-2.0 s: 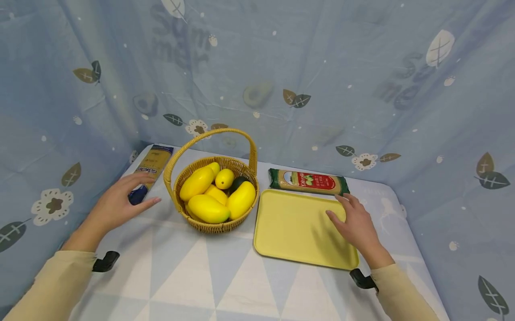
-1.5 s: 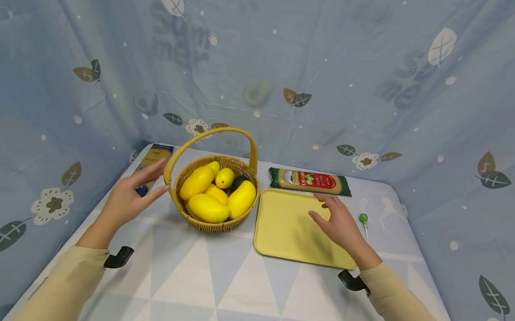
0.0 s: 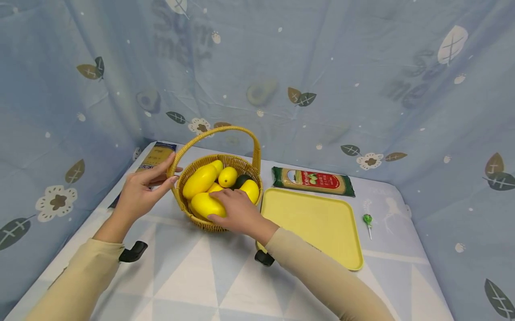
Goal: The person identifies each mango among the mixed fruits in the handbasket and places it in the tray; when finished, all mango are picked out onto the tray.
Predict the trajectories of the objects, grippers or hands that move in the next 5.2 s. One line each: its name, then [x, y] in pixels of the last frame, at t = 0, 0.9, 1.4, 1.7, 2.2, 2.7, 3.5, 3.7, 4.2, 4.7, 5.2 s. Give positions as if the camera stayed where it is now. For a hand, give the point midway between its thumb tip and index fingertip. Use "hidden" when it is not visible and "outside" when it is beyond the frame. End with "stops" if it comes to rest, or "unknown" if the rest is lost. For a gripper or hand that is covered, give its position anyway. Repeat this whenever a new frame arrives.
yellow mango: [208, 206] [218, 208] [252, 204] [279, 198] [282, 201] [281, 201] [285, 201] stops
yellow mango: [249, 193] [249, 193] [249, 193] [249, 193] [249, 193] [249, 193] [249, 193] [249, 193] [249, 193] [241, 200] [241, 201]
right hand: [206, 206] [217, 209] [251, 205] [277, 199] [279, 201] [279, 202] [282, 198] [278, 195] [251, 189] [238, 193] [236, 198]

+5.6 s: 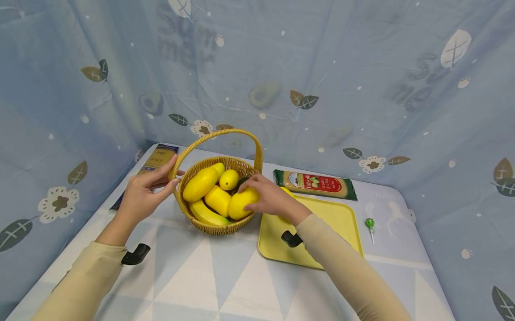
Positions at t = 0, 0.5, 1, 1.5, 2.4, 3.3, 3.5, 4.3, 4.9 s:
yellow mango: [244, 203] [248, 198] [255, 194] [297, 196] [320, 210] stops
right hand: [239, 202] [248, 198] [256, 195] [299, 197] [322, 211] [325, 208] [326, 206] [279, 194] [218, 185]

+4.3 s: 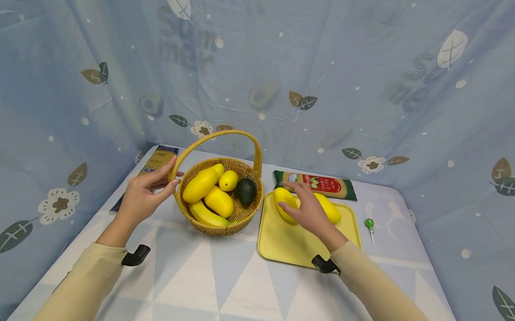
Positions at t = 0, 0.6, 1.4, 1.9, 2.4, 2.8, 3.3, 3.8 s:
yellow mango: [200, 185] [200, 185] [197, 190] [199, 193] [205, 194] [227, 192] [263, 196] [308, 196]
right hand: [278, 194] [218, 186] [193, 188] [196, 193] [204, 194] [226, 194] [261, 197] [307, 198]

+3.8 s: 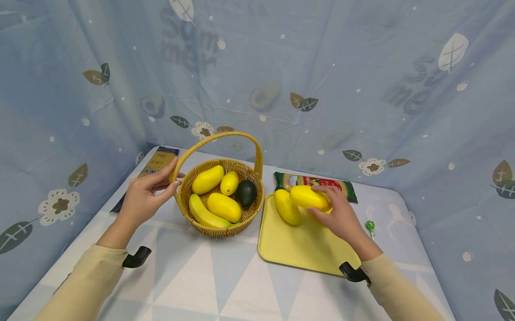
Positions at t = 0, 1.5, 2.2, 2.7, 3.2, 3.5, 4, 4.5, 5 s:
yellow mango: [310, 198] [345, 217] stops
right hand: [308, 199] [346, 218] [348, 216] [334, 208] [292, 202] [267, 200] [229, 203] [219, 205] [217, 205]

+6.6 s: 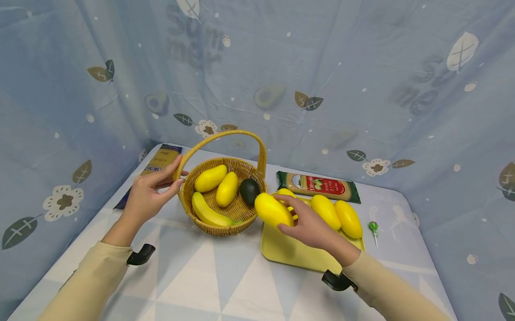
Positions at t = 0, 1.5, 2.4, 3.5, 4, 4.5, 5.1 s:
yellow mango: [274, 212] [282, 239] [280, 244] stops
right hand: [273, 212] [280, 237] [268, 203] [220, 182] [216, 185] [217, 189] [220, 188]

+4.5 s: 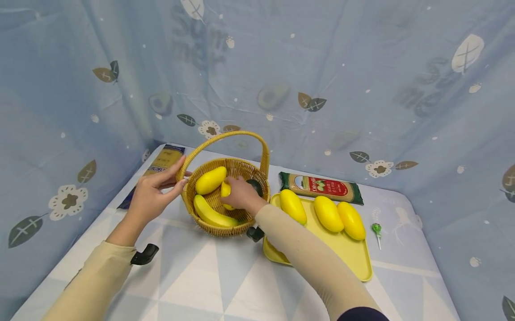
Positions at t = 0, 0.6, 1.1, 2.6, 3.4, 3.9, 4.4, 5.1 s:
yellow mango: [228, 194] [230, 192] [236, 190] [305, 213] [323, 237] [322, 239] [321, 239] [313, 239]
right hand: [220, 189] [223, 189] [230, 188] [303, 212] [319, 238] [316, 241] [316, 241] [300, 221]

